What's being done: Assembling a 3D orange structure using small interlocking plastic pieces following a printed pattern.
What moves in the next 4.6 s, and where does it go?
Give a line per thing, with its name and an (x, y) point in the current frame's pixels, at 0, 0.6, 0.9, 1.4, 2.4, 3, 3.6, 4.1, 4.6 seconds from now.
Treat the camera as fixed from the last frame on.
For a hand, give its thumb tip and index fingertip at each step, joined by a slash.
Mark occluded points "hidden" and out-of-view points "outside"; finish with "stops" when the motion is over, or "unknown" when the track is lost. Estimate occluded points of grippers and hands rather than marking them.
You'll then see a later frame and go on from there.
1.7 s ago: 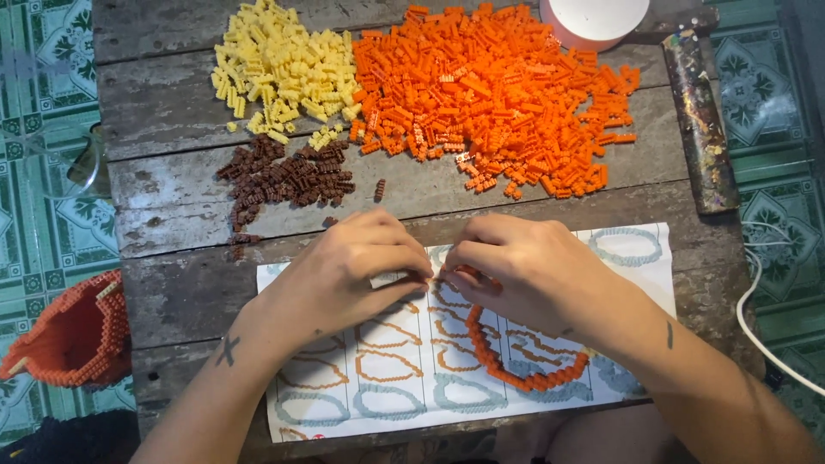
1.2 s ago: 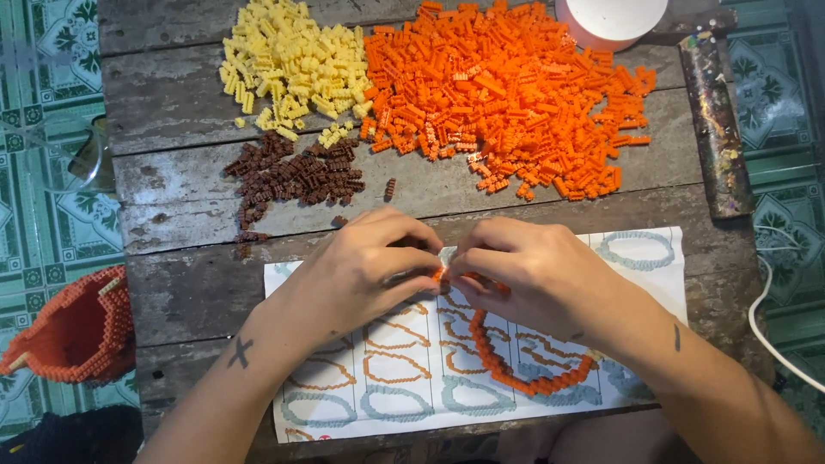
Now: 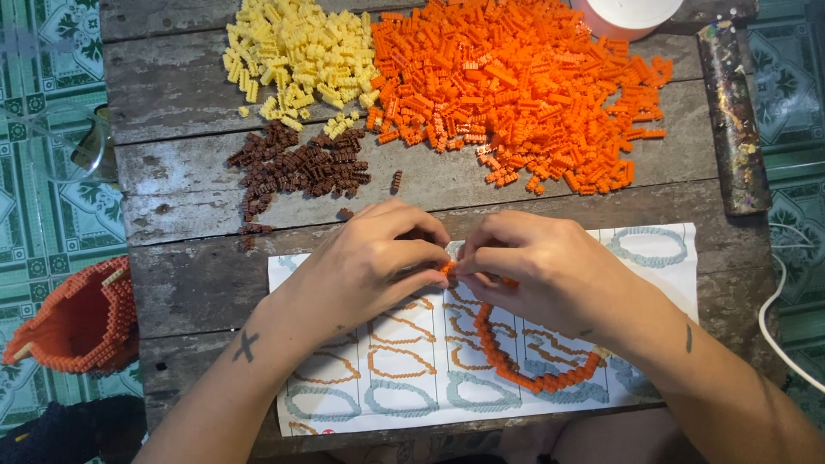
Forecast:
left hand: (439, 280)/(438, 266) (439, 280)/(440, 263) (439, 280)/(440, 265) (439, 280)/(441, 264) (441, 281)/(439, 262) (423, 246)/(431, 234) (434, 265)/(441, 247) (429, 277)/(438, 263) (423, 274)/(429, 264)
right hand: (476, 281)/(470, 278) (473, 275)/(470, 274) (474, 279)/(467, 275) (473, 279)/(467, 275) (503, 183)/(500, 175) (495, 159)/(499, 158) (460, 270)/(453, 256) (501, 285)/(502, 266) (454, 289)/(454, 280)

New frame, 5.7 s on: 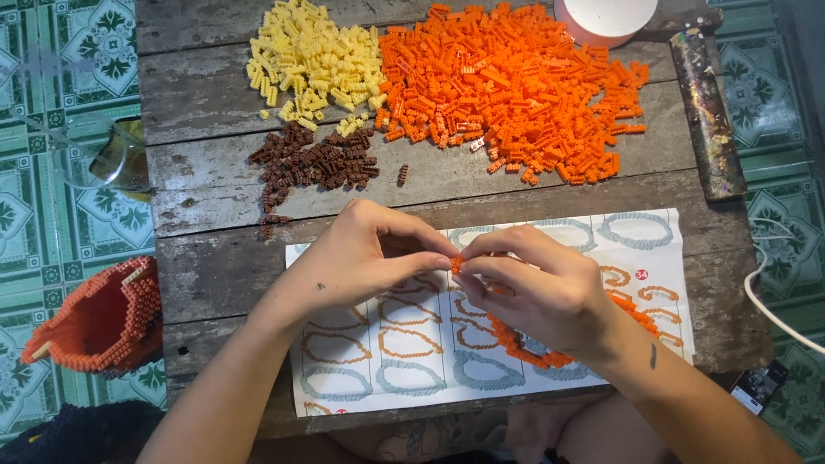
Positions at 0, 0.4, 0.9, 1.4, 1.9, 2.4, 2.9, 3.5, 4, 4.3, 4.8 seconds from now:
orange interlocking brick loop: (547, 360) (546, 360) (545, 360) (546, 359) (547, 359) (548, 360) (547, 362) (585, 281) (567, 279) stops
left hand: (438, 269)/(456, 254) (442, 273)/(453, 263) (444, 274)/(455, 264) (445, 276)/(457, 266) (445, 277)/(457, 266) (434, 270)/(445, 261) (442, 274)/(444, 269) (442, 285)/(446, 277) (442, 292)/(449, 280) stops
right hand: (466, 276)/(468, 272) (466, 280)/(470, 276) (466, 282)/(469, 280) (467, 281)/(470, 277) (466, 283)/(469, 276) (482, 277)/(473, 259) (578, 278)/(561, 245) (495, 312)/(493, 297) (475, 314)/(470, 303) (469, 305)/(469, 295) (471, 307)/(468, 294)

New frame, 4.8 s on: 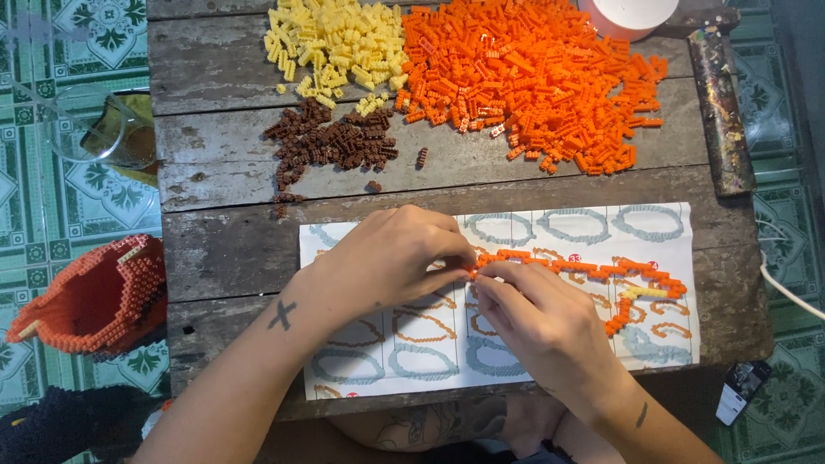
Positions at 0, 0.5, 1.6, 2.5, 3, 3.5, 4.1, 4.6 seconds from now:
orange interlocking brick loop: (576, 269) (576, 270) (572, 272) (572, 273) (573, 272) (571, 272) (575, 271) (548, 340)
left hand: (456, 279)/(463, 265) (455, 280)/(461, 267) (453, 280)/(459, 270) (453, 281)/(456, 270) (456, 280)/(457, 271) (454, 278)/(456, 271) (457, 279)/(456, 269) (440, 259)/(448, 250)
right hand: (484, 294)/(483, 282) (480, 291)/(480, 276) (477, 292)/(480, 280) (478, 294)/(478, 285) (481, 293)/(480, 280) (477, 293)/(479, 283) (478, 291)/(478, 281) (561, 286)/(558, 253)

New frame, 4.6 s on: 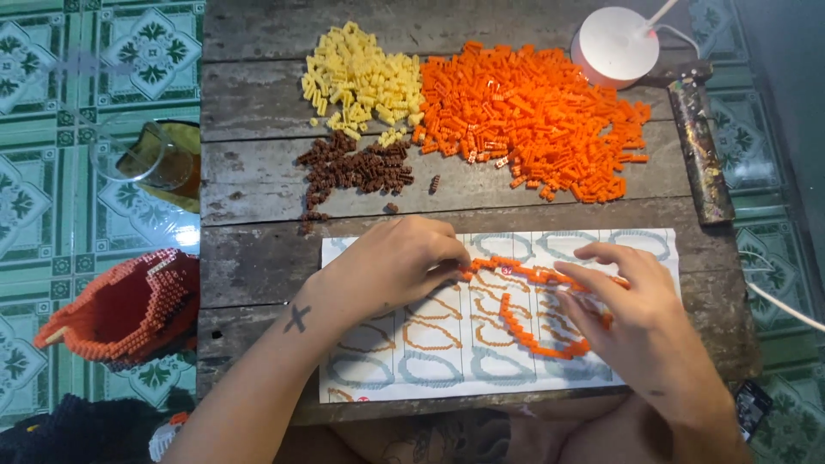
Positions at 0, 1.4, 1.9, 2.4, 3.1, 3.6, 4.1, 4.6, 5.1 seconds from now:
orange interlocking brick loop: (552, 351) (544, 351) (546, 353) (544, 350) (558, 279) stops
left hand: (452, 276)/(459, 268) (438, 273)/(428, 264) (446, 273)/(451, 263) (453, 269)/(453, 262) (451, 275)/(451, 265) (445, 278)/(448, 268) stops
right hand: (561, 302)/(558, 272) (399, 121)/(399, 118) (433, 160)/(429, 148) (575, 286)/(569, 256) (501, 309)/(501, 294) (475, 301)/(478, 289) (470, 298)/(470, 284) (471, 297)/(468, 287) (468, 303)/(467, 294)

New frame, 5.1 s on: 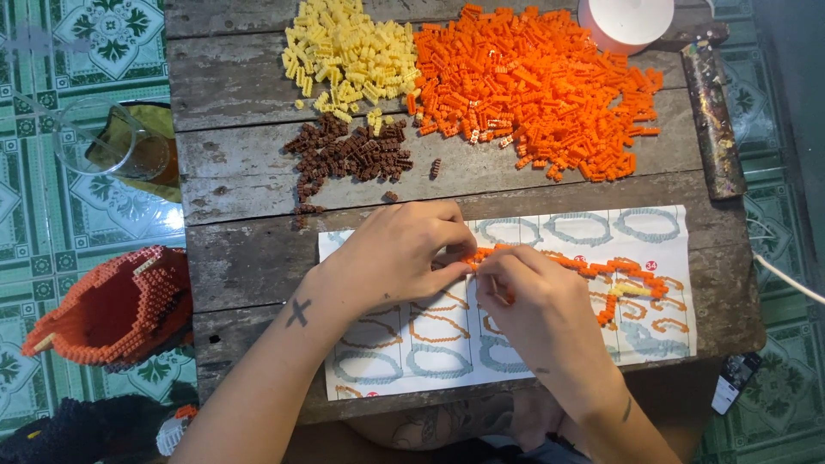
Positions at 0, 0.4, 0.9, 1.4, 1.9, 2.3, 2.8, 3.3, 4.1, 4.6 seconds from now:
orange interlocking brick loop: (576, 266) (577, 265) (577, 263) (596, 266) (571, 260) (557, 258) stops
left hand: (461, 266)/(462, 254) (461, 268)/(461, 256) (463, 265)/(462, 254) (461, 266)/(463, 253) (457, 266)/(464, 253) (393, 173)/(407, 164) (325, 81)/(322, 63) (304, 81)/(310, 51) (290, 52)/(283, 41) (331, 55)/(331, 50)
right hand: (485, 287)/(485, 279) (485, 285)/(488, 274) (485, 284)/(488, 275) (489, 287)/(484, 276) (528, 342)/(519, 310) (547, 319)/(537, 287) (603, 290)/(596, 265) (600, 289)/(600, 263) (555, 149)/(548, 127) (551, 151)/(547, 129)

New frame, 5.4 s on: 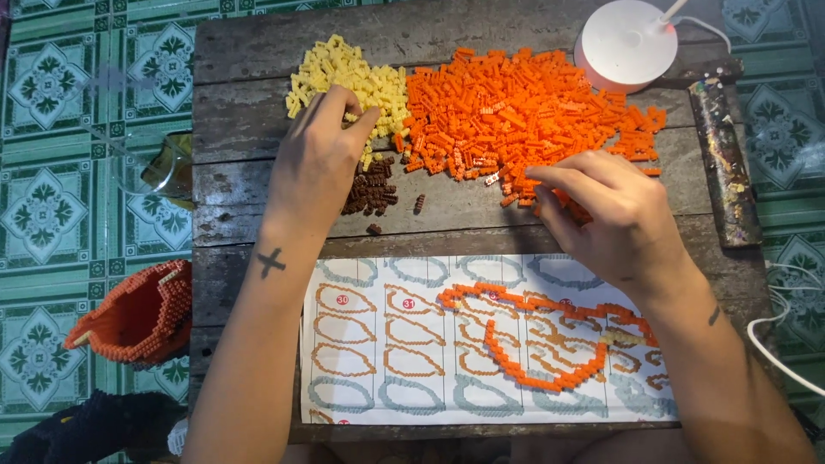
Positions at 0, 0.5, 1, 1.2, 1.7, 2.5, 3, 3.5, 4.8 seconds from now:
orange interlocking brick loop: (544, 305) (544, 305) (544, 305) (544, 305) (544, 305) (544, 305) (544, 305) (544, 305) (537, 389)
small yellow brick: hidden (479, 209) (466, 221) (466, 224) (481, 231) (493, 237) (495, 238) (490, 238) (459, 310)
left hand: (353, 124)/(374, 107) (461, 209)/(474, 195) (475, 238)/(487, 208) (472, 237)/(479, 225) (479, 246)/(487, 224) (484, 250)/(486, 239) (484, 248)/(485, 240) (483, 250)/(486, 239) (440, 307)/(438, 296)
right hand: (547, 195)/(536, 174) (503, 235)/(494, 201) (506, 252)/(502, 237) (514, 275)/(510, 261) (519, 240)/(511, 223) (511, 252)/(510, 247) (509, 251)/(508, 246) (505, 252)/(503, 242) (489, 331)/(483, 317)

